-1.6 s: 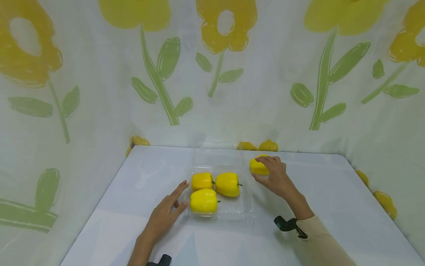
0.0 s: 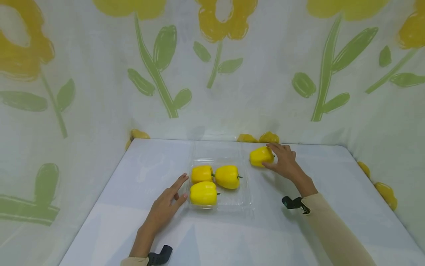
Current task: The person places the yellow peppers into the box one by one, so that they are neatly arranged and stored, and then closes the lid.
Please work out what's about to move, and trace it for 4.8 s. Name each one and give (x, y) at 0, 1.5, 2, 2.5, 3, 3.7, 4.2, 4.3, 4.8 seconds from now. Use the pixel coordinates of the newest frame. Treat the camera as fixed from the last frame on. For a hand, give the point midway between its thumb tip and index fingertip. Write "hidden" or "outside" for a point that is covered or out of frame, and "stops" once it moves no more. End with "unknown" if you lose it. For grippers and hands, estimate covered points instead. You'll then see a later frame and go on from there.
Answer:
yellow bell pepper: (262, 157) (267, 160) (267, 161) (267, 163) (265, 167) (260, 173) (257, 176) stops
right hand: (264, 155) (270, 159) (271, 161) (270, 165) (268, 168) (264, 173) (261, 176) (261, 177) (259, 179)

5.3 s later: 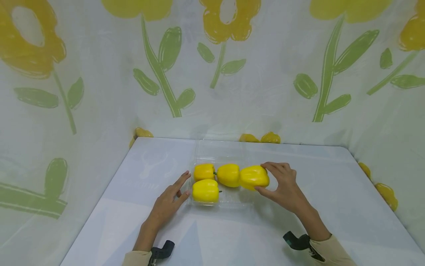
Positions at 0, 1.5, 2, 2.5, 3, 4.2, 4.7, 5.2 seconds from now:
yellow bell pepper: (254, 177) (240, 184) (238, 188) (237, 189) (236, 189) (234, 191) stops
right hand: (258, 179) (243, 186) (241, 189) (238, 190) (238, 190) (236, 191) stops

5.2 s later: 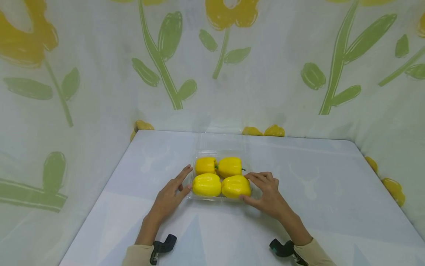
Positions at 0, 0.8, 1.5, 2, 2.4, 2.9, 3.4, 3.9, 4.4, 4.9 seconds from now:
clear plastic hinged box lid: (222, 140) (222, 140) (222, 140) (222, 140) (223, 138) (223, 136) (224, 133) (225, 131) stops
right hand: (241, 189) (259, 168) (254, 153) (251, 149) (249, 147) (249, 147) (250, 147) (251, 149) (251, 150) (252, 152)

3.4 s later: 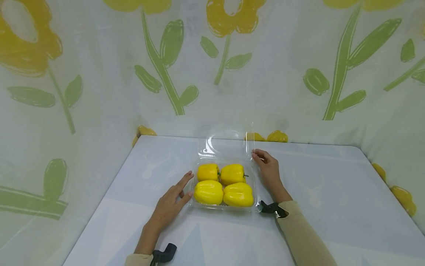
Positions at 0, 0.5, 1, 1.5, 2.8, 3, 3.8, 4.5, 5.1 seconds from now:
clear plastic hinged box lid: (225, 139) (227, 136) (227, 136) (229, 139) (228, 154) (227, 158) (225, 172) (224, 180) (225, 181)
right hand: (252, 153) (253, 154) (253, 155) (254, 158) (255, 164) (255, 164) stops

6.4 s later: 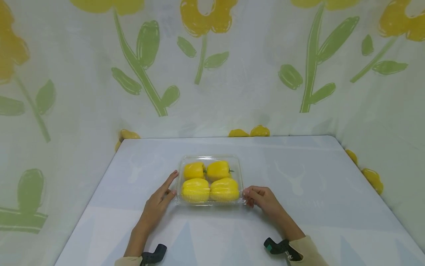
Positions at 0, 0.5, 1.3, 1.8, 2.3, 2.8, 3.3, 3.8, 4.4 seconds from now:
left hand: (175, 182) (175, 182) (175, 183) (175, 183) (172, 182) (175, 193) (176, 202) stops
right hand: (243, 195) (242, 203) (241, 203) (242, 186) stops

